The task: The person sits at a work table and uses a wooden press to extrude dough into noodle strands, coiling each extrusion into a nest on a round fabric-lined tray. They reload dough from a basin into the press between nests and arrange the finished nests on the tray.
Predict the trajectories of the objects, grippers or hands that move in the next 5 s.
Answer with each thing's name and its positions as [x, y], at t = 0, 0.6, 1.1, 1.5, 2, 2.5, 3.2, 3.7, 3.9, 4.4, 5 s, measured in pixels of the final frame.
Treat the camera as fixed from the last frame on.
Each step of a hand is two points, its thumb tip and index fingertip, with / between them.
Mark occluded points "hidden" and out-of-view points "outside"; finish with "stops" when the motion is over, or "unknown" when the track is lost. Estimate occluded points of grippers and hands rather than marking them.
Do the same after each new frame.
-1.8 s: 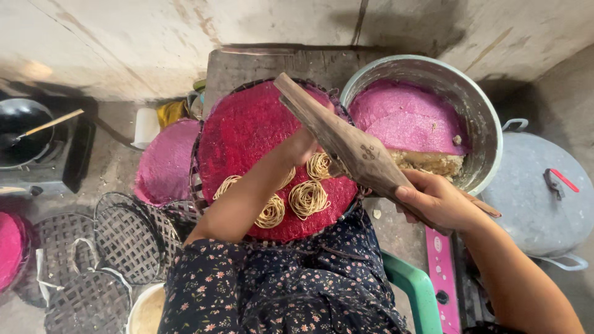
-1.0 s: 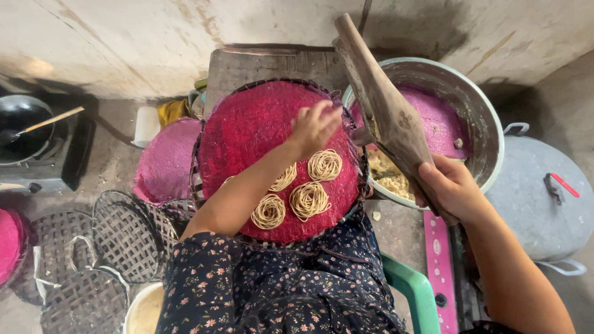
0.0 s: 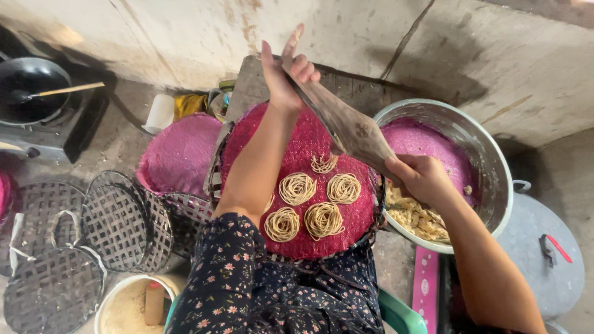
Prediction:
wooden press half with white plunger: [357, 134] [360, 140] [337, 128] [340, 124] [380, 134] [403, 157] [563, 201] [492, 222] [463, 225] [444, 323] [578, 255]
wooden press half with metal barrel: [349, 142] [353, 149] [333, 135] [334, 131] [367, 139] [388, 160] [529, 205] [466, 224] [439, 228] [415, 295] [412, 203]
left hand: [259, 44]/[301, 29] [264, 39]/[308, 30] [316, 97]/[329, 100] [314, 117]/[314, 126] [313, 163]/[306, 162] [306, 148]/[297, 147] [415, 205]/[429, 187] [459, 246]/[466, 207] [441, 245]/[436, 228] [414, 281]/[404, 272] [412, 226]/[428, 203]
right hand: [389, 162]/[387, 170] [391, 174]/[391, 165] [364, 163]/[370, 154] [366, 160]/[370, 153] [402, 179]/[395, 173] [423, 204]/[413, 200] [546, 274]/[510, 265] [491, 284]/[464, 277] [479, 270]/[461, 253] [451, 293]/[482, 263] outside

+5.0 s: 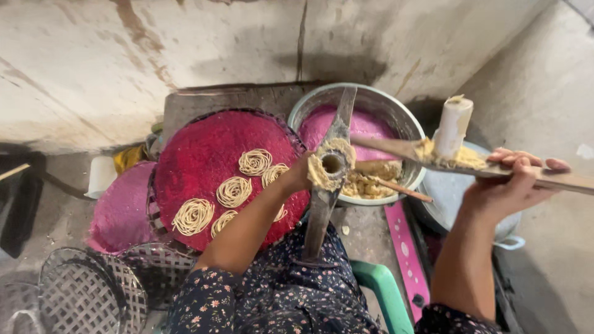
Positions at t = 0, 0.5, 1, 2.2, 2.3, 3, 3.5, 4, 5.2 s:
wooden press half with white plunger: [451, 156] [363, 160] [336, 175] [337, 178] [340, 180] [345, 184] [339, 184] [336, 186] [342, 185]
wooden press half with metal barrel: [330, 165] [311, 128] [307, 149] [350, 154] [352, 155] [348, 153] [340, 153] [336, 152] [348, 153]
long wooden spatula: [397, 187] [409, 193] [374, 158] [432, 148] [426, 147] [408, 137] [432, 121] [438, 124] [438, 122]
lump of yellow dough: hidden hidden hidden [384, 151] [379, 154] [353, 140] [346, 145] [341, 143] [351, 143]
left hand: [337, 185]/[342, 161] [343, 137]/[339, 123] [329, 164]/[324, 154] [340, 162]/[339, 154] [344, 163]/[344, 152] [340, 160]/[338, 158] [337, 159]/[335, 156] [332, 159]/[331, 156] [342, 159]/[338, 155]
right hand: [513, 159]/[541, 155] [389, 184]/[389, 183] [362, 162]/[369, 166] [436, 149]/[437, 154] [428, 146]/[437, 151] [370, 148]/[375, 148] [411, 130]/[412, 129] [412, 131]/[418, 131] [404, 134]/[410, 132]

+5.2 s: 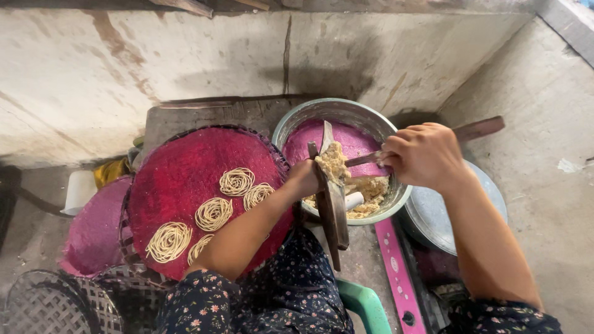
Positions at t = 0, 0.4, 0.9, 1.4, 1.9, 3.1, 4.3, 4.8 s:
wooden press half with white plunger: [326, 204] [317, 204] [322, 205] [340, 201] [339, 202] [330, 212] [332, 172] [349, 146]
wooden press half with metal barrel: [332, 171] [321, 166] [333, 176] [319, 154] [325, 162] [329, 161] [289, 116] [324, 147]
long wooden spatula: [418, 146] [425, 140] [405, 149] [384, 179] [392, 192] [394, 188] [399, 212] [360, 202]
lump of yellow dough: [333, 163] [322, 160] [334, 171] [318, 148] [324, 158] [366, 153] [359, 183] [359, 183]
left hand: [326, 177]/[322, 173] [319, 176]/[315, 172] [324, 180]/[320, 177] [315, 143]/[330, 143] [323, 161]/[321, 163] [327, 150]/[340, 162] [312, 133]/[312, 121] [302, 129]/[325, 125]
right hand: [385, 156]/[391, 155] [397, 145]/[400, 142] [372, 165]/[376, 163] [384, 183]/[384, 182] [387, 194]/[391, 191] [384, 186]/[388, 185] [385, 211]/[389, 206] [360, 205]/[361, 206]

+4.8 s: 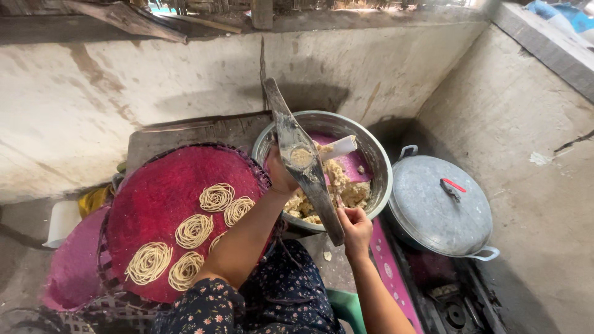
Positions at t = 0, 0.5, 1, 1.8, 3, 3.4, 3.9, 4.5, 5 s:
wooden press half with white plunger: [323, 154] [272, 131] [74, 238] [56, 247] [159, 238] [252, 197] [247, 206] [256, 212] [275, 212]
wooden press half with metal barrel: [300, 157] [245, 141] outside outside outside [138, 243] [209, 223] [230, 224] [242, 244]
round tray lined with red fabric: [187, 223] [187, 223] [191, 221] [180, 220] [201, 207] stops
long wooden spatula: [342, 208] [362, 222] [344, 217] stops
left hand: [277, 141]/[299, 135] [216, 132]/[240, 123] outside outside [56, 241]/[42, 218] [153, 256]/[148, 200] [202, 228]/[203, 204] [225, 241]/[228, 194] [180, 171]/[198, 123]
right hand: [341, 211]/[342, 212] [350, 216]/[361, 213] [283, 191]/[282, 199] [288, 229]/[281, 232] [262, 235]/[219, 272] [256, 230]/[244, 196] [244, 246]/[248, 187] [271, 270]/[249, 237] [332, 246]/[294, 251]

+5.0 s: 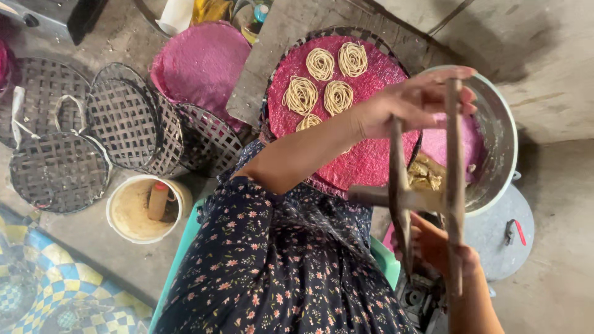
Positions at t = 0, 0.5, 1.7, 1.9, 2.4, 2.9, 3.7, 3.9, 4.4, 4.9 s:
wooden press half with white plunger: [453, 199] [411, 184] [418, 199] [411, 201] [442, 190] [461, 171] [436, 164] [449, 165] [437, 177] [435, 170]
wooden press half with metal barrel: [397, 197] [376, 182] [384, 189] [382, 186] [413, 177] [426, 164] [413, 161] [426, 162] [415, 173] [419, 167]
left hand: [430, 119]/[472, 73] [368, 56]/[384, 81] [395, 124]/[411, 127] [376, 174]/[380, 170] [376, 163]/[363, 162] [435, 7]/[499, 20] [405, 15]/[453, 22] [413, 16]/[460, 24] [402, 40]/[449, 54] [403, 146]/[399, 163]
right hand: [465, 253]/[406, 216] [426, 227]/[400, 209] [426, 263]/[407, 235] [420, 261]/[406, 231] [433, 248]/[424, 224] [468, 216]/[427, 202] [440, 209]/[428, 206] [454, 213]/[444, 202] [443, 226]/[431, 216] [444, 219]/[435, 209]

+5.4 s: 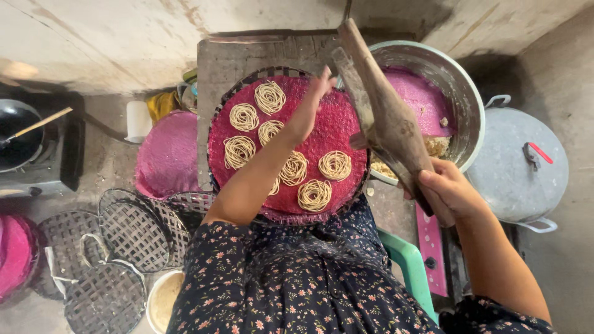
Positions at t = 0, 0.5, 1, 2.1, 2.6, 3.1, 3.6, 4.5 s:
wooden press half with white plunger: [397, 128] [336, 112] [323, 112] [339, 125] [369, 103] [366, 109] [372, 112] [383, 129]
wooden press half with metal barrel: [376, 137] [324, 123] [315, 122] [330, 133] [355, 114] [356, 119] [363, 120] [375, 136]
left hand: [315, 78]/[335, 69] [235, 31]/[271, 10] [216, 31]/[254, 6] [314, 114]/[321, 122] [315, 83]/[321, 79] [284, 30]/[319, 15] [276, 21]/[315, 7] [319, 52]/[360, 63]
right hand: [422, 173]/[404, 173] [366, 135]/[363, 153] [358, 139]/[357, 145] [372, 149]/[361, 149] [397, 139]/[383, 141] [397, 131]/[391, 147] [407, 137]/[403, 143] [416, 158]/[410, 158]

